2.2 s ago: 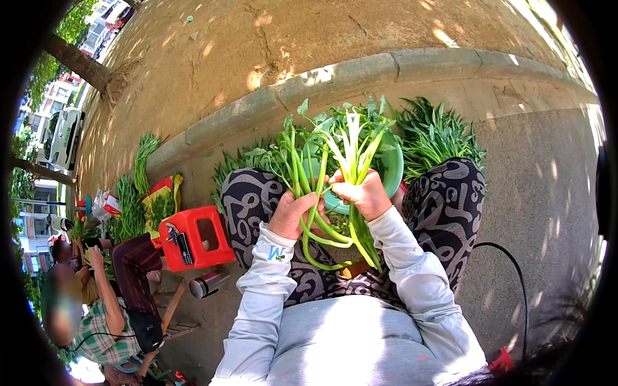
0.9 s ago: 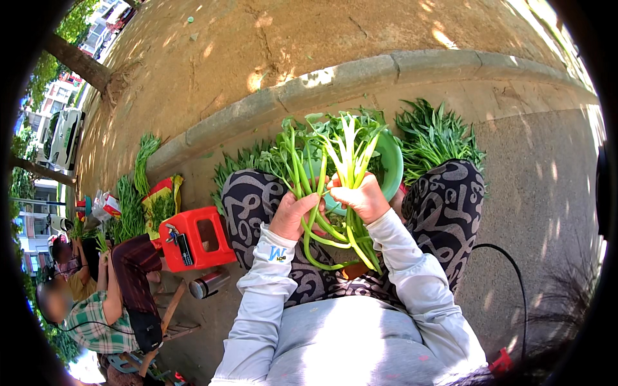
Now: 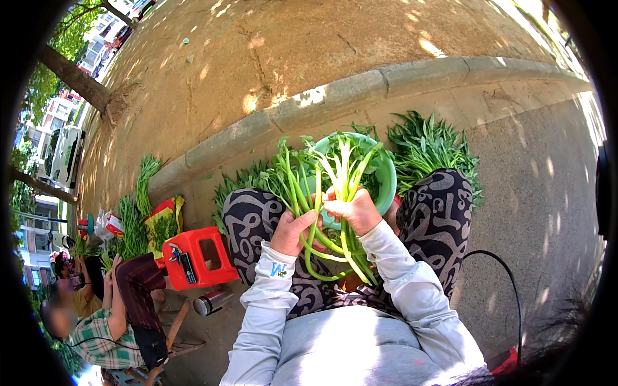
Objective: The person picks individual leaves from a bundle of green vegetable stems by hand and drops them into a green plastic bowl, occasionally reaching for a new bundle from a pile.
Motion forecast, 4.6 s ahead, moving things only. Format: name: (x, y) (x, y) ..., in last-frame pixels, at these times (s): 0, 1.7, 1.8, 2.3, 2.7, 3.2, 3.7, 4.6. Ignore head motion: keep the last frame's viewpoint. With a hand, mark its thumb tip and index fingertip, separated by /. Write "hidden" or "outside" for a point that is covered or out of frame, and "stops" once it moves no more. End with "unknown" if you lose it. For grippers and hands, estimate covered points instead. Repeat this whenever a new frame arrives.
bunch of green water spinach stems: (345, 188) (340, 193) (340, 193) (341, 193) (339, 194) (356, 187) (357, 185) (413, 167)
bunch of green water spinach stems: (299, 196) (300, 196) (300, 197) (301, 197) (303, 196) (299, 197) (282, 197) (249, 195)
left hand: (313, 213)/(318, 198) (312, 210)/(320, 198) (312, 210)/(319, 197) (314, 212)/(321, 200) (320, 214)/(324, 203) (315, 211)/(321, 200) (296, 202)/(300, 191) (271, 200)/(269, 189)
right hand: (326, 204)/(327, 198) (325, 209)/(321, 202) (326, 209)/(324, 202) (326, 210)/(323, 205) (324, 210)/(317, 203) (338, 188)/(337, 189) (349, 181)/(345, 176) (420, 147)/(419, 139)

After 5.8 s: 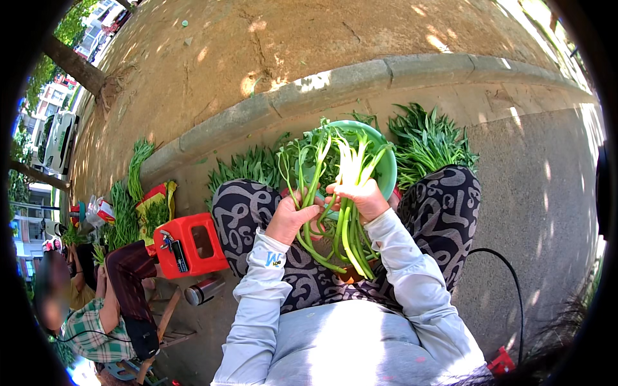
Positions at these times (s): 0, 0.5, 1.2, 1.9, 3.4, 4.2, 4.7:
bunch of green water spinach stems: (352, 180) (345, 183) (342, 185) (342, 186) (395, 155) (405, 148) (404, 149)
left hand: (317, 207)/(319, 187) (310, 200)/(316, 188) (310, 192)/(316, 188) (305, 193)/(321, 189) outside (343, 240)/(348, 220) (334, 246)/(343, 236)
right hand: (337, 188)/(335, 183) (330, 193)/(329, 183) (331, 192)/(329, 184) (330, 197)/(326, 185) (410, 138)/(405, 133) (430, 127)/(425, 123) (429, 132)/(426, 127)

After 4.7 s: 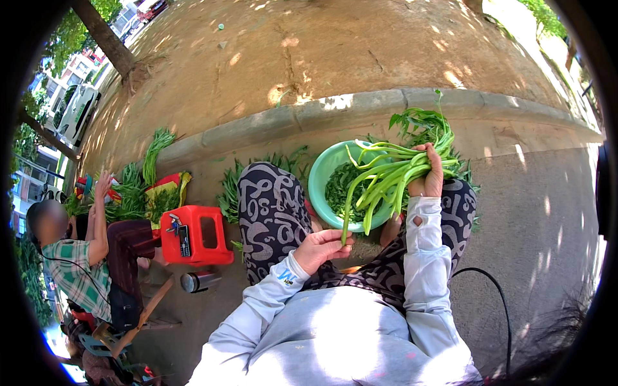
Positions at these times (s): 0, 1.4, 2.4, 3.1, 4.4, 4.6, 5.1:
bunch of green water spinach stems: (410, 162) (420, 165) (423, 166) (407, 169) stops
left hand: (341, 242)/(349, 234) (333, 228)/(338, 225) (321, 206)/(323, 204) (323, 194)/(331, 182) (331, 198)/(338, 186) (336, 206)/(344, 199) (330, 208)/(334, 193)
right hand: (432, 148)/(430, 144) (439, 152)/(439, 145) (444, 154)/(444, 145) (422, 155)/(417, 147) stops

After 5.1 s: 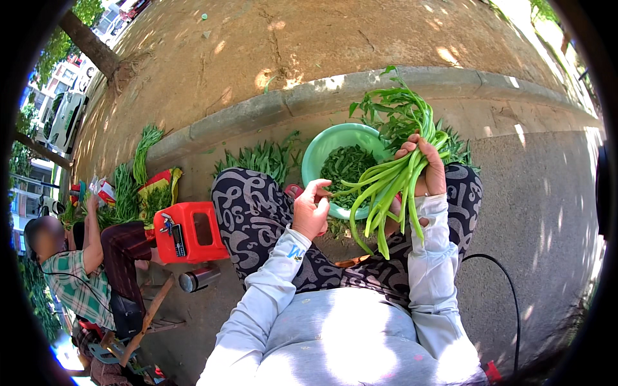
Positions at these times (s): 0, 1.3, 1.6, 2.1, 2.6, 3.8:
bunch of green water spinach stems: (408, 159) (406, 160) (406, 160) (407, 161) hidden (418, 149)
left hand: (324, 199)/(328, 183) (339, 194)/(341, 187) (339, 198)/(341, 194) (332, 198)/(332, 190) (328, 195)/(329, 190) (350, 220)/(356, 214)

